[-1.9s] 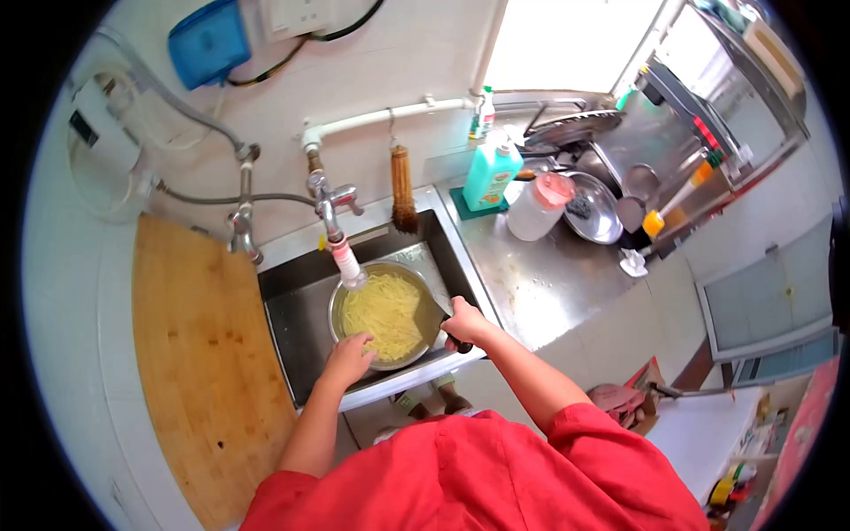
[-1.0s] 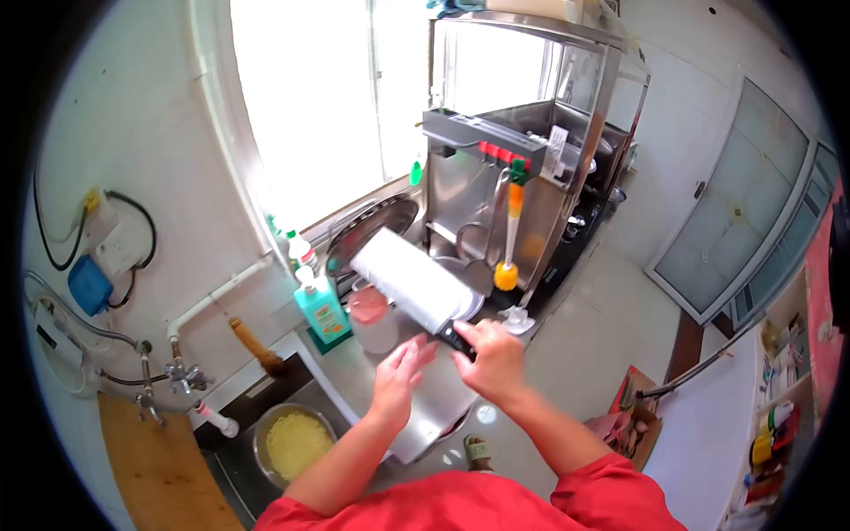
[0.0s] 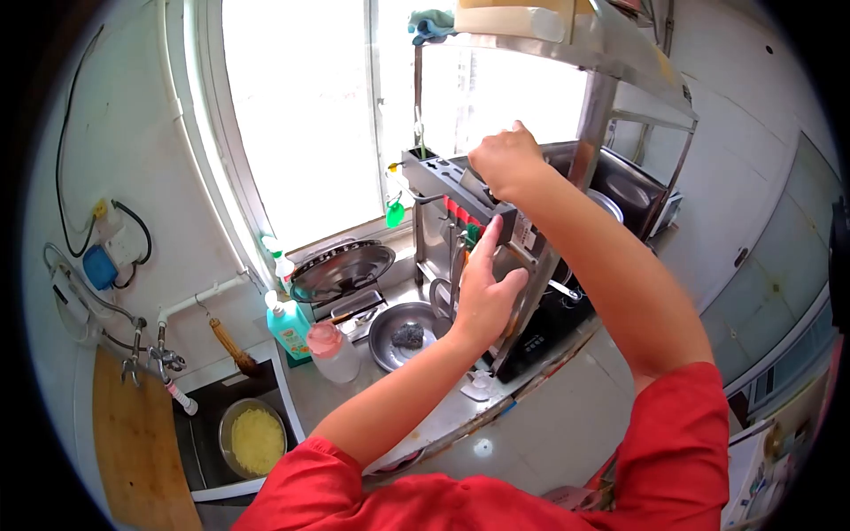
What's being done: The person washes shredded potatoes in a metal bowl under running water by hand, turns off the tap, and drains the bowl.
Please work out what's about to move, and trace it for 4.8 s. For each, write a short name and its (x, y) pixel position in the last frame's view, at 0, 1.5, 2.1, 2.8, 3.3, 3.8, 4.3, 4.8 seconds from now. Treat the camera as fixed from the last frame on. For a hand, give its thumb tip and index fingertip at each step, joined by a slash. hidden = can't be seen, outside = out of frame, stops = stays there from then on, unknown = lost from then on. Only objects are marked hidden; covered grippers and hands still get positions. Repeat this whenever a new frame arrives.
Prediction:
left hand: (522, 274)/(495, 217) (238, 438)/(231, 431) (229, 428)/(227, 423) (229, 423)/(237, 428) (236, 445)/(233, 436) (220, 420)/(231, 426) (229, 435)/(238, 448) (224, 420)/(232, 419)
right hand: (499, 175)/(491, 174) (257, 428)/(273, 414) (246, 438)/(256, 426) (242, 433)/(257, 425) (249, 438)/(252, 424) (238, 438)/(242, 422) (261, 426)/(276, 419) (235, 431)/(244, 420)

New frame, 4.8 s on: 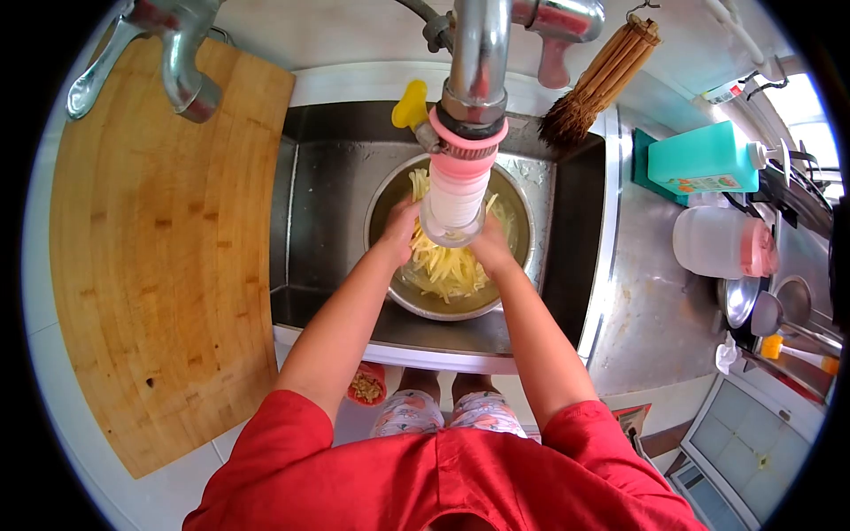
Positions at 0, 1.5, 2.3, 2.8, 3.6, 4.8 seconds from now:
left hand: (429, 196)/(434, 191) (409, 219)/(396, 223) (420, 230)/(408, 194) (436, 177)/(439, 179) (415, 210)/(417, 220) (435, 227)/(434, 222)
right hand: (445, 229)/(462, 202) (482, 218)/(507, 200) (472, 230)/(485, 195) (427, 208)/(446, 185) (454, 219)/(473, 218) (441, 253)/(467, 219)

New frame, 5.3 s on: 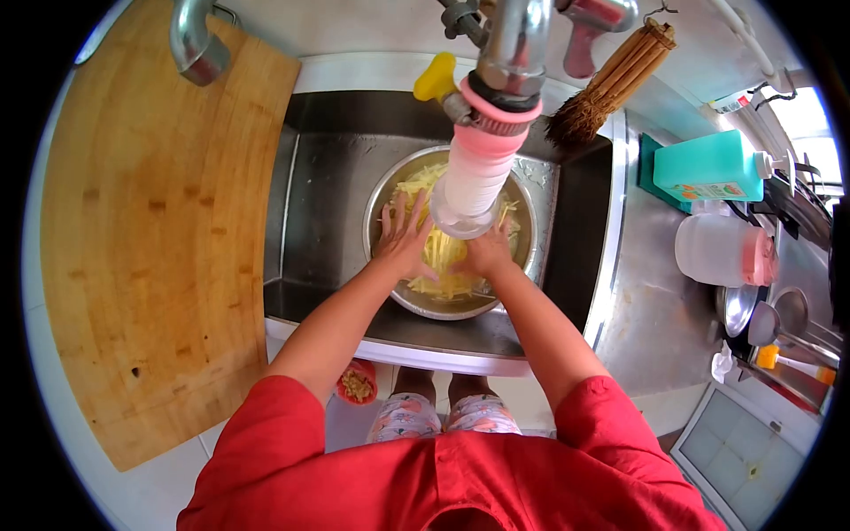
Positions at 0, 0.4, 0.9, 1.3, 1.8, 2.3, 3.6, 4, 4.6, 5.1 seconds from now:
left hand: (430, 275)/(432, 208) (436, 293)/(445, 231) (428, 242)/(428, 205) (417, 242)/(408, 204) (431, 226)/(428, 181) stops
right hand: (459, 270)/(451, 201) (465, 293)/(460, 222) (476, 255)/(474, 207) (508, 265)/(517, 254) (498, 276)/(497, 268) (502, 271)/(507, 261) (499, 286)/(503, 259) (500, 293)/(504, 265) (509, 294)/(510, 261) (512, 296)/(515, 262)

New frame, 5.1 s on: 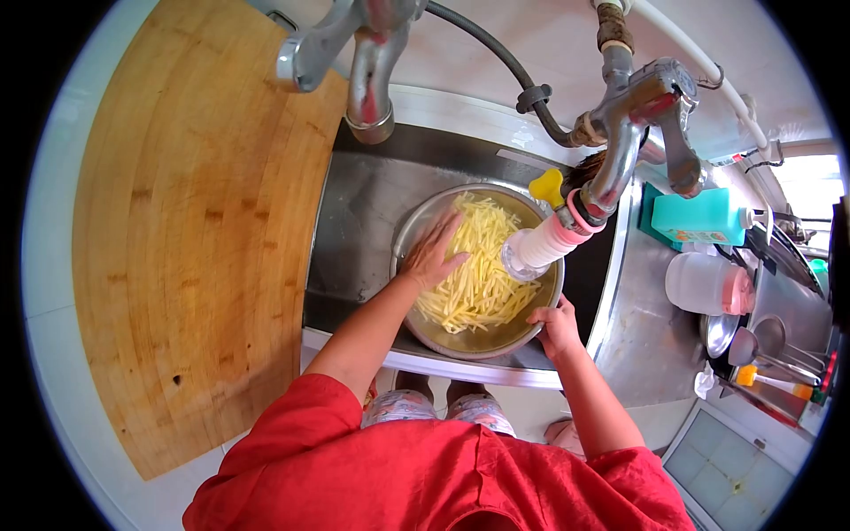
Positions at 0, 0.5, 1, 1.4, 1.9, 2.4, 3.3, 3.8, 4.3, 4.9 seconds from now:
right hand: (531, 318)/(533, 289) (535, 319)/(536, 288) (539, 321)/(540, 289) (542, 318)/(543, 286) (542, 315)/(542, 279) (539, 314)/(540, 273) (532, 305)/(532, 275) (527, 302)/(528, 269) (523, 300)/(526, 274) (517, 295)/(521, 274)

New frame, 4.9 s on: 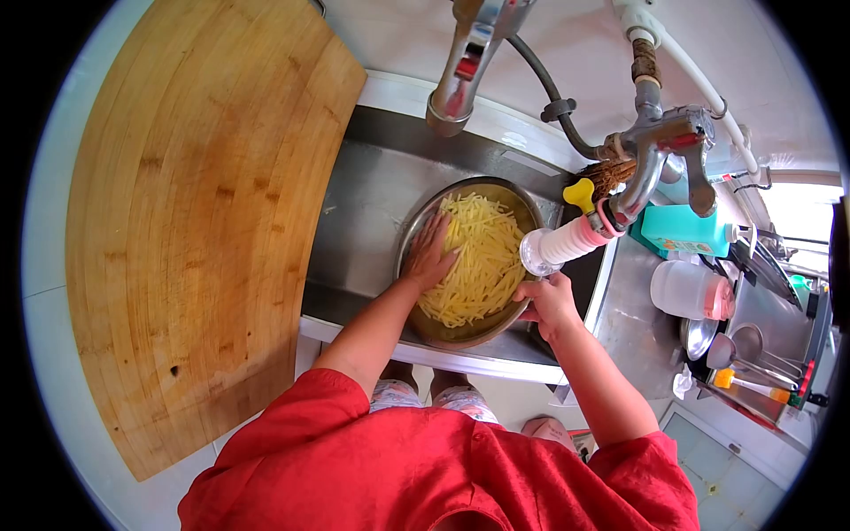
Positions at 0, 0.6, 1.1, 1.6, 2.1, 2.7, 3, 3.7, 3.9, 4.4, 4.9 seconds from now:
shredded potatoes: (474, 260) (457, 251) stops
metal tap lever handle: (696, 165) (696, 165) (696, 165) (696, 165) (696, 165) (727, 199) (713, 199) (716, 186) stops
left hand: (455, 252)/(446, 214) (417, 230)/(417, 217) (334, 211)/(323, 205) (385, 215)/(375, 211) (455, 251)/(454, 239) (482, 241)/(480, 241) (491, 243)/(487, 239) (468, 263)/(462, 245) (441, 271)/(438, 247) (436, 246)/(431, 209) (456, 282)/(467, 260)
right hand: (518, 291)/(521, 271) (521, 292)/(520, 271) (526, 278)/(538, 269) (519, 294)/(522, 286) (587, 269)/(596, 265) (697, 250)/(718, 230) (702, 221)/(721, 209) (597, 264)/(613, 241) (540, 281)/(564, 225) (532, 261)/(556, 222) (538, 258)/(560, 227)

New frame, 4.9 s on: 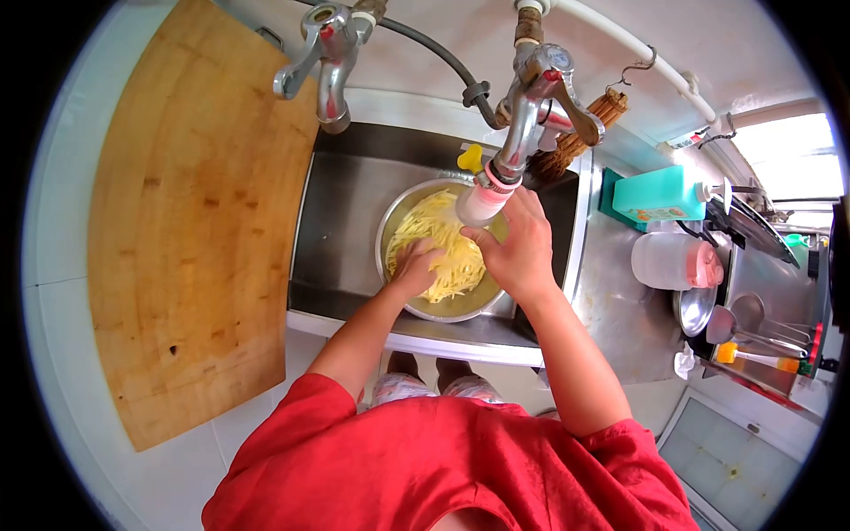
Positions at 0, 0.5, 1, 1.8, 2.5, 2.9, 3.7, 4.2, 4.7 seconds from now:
shredded potatoes: (437, 247) (447, 252) (453, 258) (443, 250) (467, 275) stops
left hand: (432, 273)/(442, 251) (436, 258)/(429, 243) (429, 242)/(423, 229) (438, 282)/(445, 276) (472, 253)/(458, 209) (469, 245)/(454, 202) (470, 243)/(455, 198) (472, 242)/(452, 200) (455, 232)/(447, 201)
right hand: (472, 229)/(486, 196) (470, 229)/(482, 193) (465, 227)/(478, 190) (465, 233)/(480, 195) (556, 186)/(595, 163) (597, 121)/(602, 106) (593, 130)/(596, 99) (555, 189)/(554, 168) (475, 238)/(482, 189)

